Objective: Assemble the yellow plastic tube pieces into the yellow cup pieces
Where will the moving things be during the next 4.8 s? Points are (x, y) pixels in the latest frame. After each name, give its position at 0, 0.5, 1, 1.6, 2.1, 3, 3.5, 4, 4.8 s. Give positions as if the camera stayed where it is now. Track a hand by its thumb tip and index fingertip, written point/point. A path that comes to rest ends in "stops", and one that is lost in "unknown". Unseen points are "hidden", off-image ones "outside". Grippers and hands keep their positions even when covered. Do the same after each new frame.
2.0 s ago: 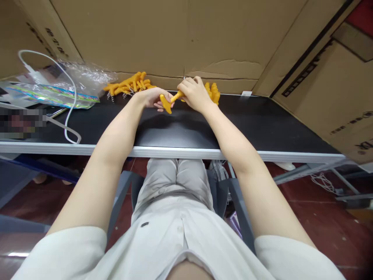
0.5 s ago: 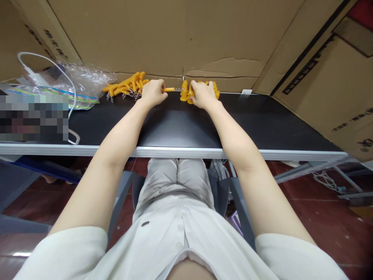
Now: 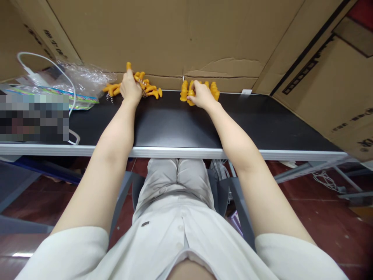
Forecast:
yellow T-handle corkscrew piece: (129, 74) (126, 82) (127, 82) hidden hidden hidden hidden hidden hidden
yellow T-handle corkscrew piece: hidden hidden hidden (132, 74) (140, 68) (154, 85) (169, 97) (170, 99) (172, 100)
yellow plastic cup piece: (191, 96) (191, 98) (191, 100) (185, 103) (184, 102) (189, 101) (192, 101) (193, 102) (187, 100)
left hand: (144, 68)/(139, 83) (154, 87)/(138, 88) (150, 85)/(137, 87) (140, 71)/(134, 74) (151, 63)/(143, 65) (154, 89)/(153, 86) (163, 100)/(168, 99) (165, 102)/(170, 99) (168, 103)/(172, 102)

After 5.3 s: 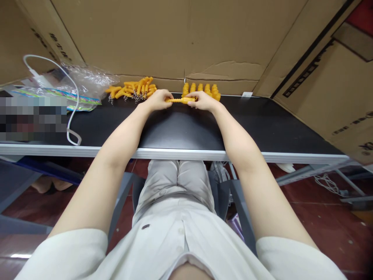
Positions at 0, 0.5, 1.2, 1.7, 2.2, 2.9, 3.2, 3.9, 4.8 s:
left hand: (170, 104)/(174, 102) (170, 102)/(171, 99) (170, 98)/(169, 93) stops
right hand: (185, 105)/(183, 101) (184, 102)/(185, 98) (186, 88)/(189, 103) (186, 95)/(190, 98) (191, 83)/(190, 100) (190, 82)/(189, 103) (192, 79)/(189, 103) (184, 89)/(189, 99) (185, 93)/(191, 99)

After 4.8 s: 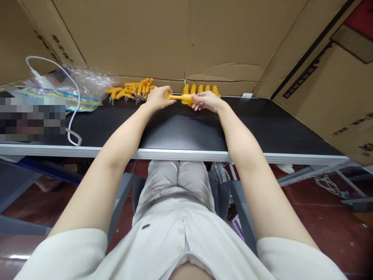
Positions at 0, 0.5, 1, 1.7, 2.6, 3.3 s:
yellow plastic cup piece: (187, 98) (187, 97) (188, 96) (186, 94) (186, 96) (176, 109)

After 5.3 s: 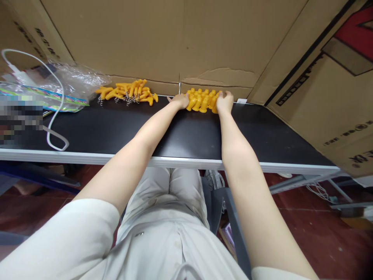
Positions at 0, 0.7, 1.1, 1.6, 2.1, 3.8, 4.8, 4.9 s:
yellow plastic cup piece: (197, 105) (197, 105) (195, 108) (195, 108) (194, 108) (191, 108) (184, 103) (184, 104)
left hand: (188, 92)/(185, 96) (188, 100)/(189, 95) (189, 99)/(188, 99) (187, 106)/(185, 99) (186, 105)/(185, 96) unknown
right hand: (220, 93)/(221, 92) (198, 103)/(197, 98) (197, 100)/(195, 98) (192, 108)/(194, 102) (188, 107)/(193, 103) (184, 108)/(189, 99) (184, 108)/(182, 103) (184, 108)/(182, 103)

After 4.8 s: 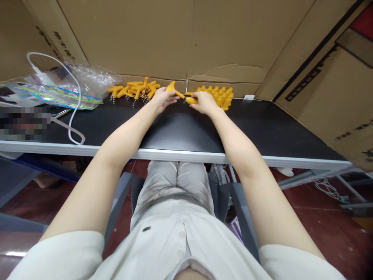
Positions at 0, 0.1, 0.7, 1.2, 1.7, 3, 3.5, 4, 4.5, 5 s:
yellow T-handle corkscrew piece: (174, 90) (177, 94) (176, 100) (176, 97) stops
left hand: (176, 92)/(174, 89) (179, 97)/(177, 92) (172, 106)/(175, 100) (172, 104)/(175, 98) (172, 104)/(175, 98) (173, 101)/(174, 96) (175, 102)/(174, 96) (175, 102)/(173, 97) (177, 102)/(175, 94) (176, 103)/(172, 96)
right hand: (192, 105)/(190, 100) (192, 105)/(189, 100) (190, 106)/(190, 94) (190, 88)/(195, 98) (192, 83)/(194, 98) (190, 86)/(194, 99) (189, 91)/(194, 99) (188, 97)/(194, 97) (186, 89)/(194, 97) (185, 100)/(187, 92)

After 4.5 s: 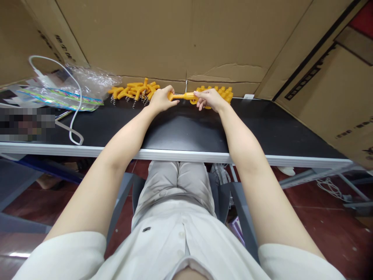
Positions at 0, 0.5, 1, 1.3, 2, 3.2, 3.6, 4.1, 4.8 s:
right hand: (186, 89)/(193, 98) (185, 101)/(187, 93) (187, 102)/(189, 100) (187, 100)/(189, 96) (189, 101)/(190, 97) (188, 102)/(188, 95) (188, 101)/(190, 100) (190, 104)/(190, 100) (189, 107)/(188, 97)

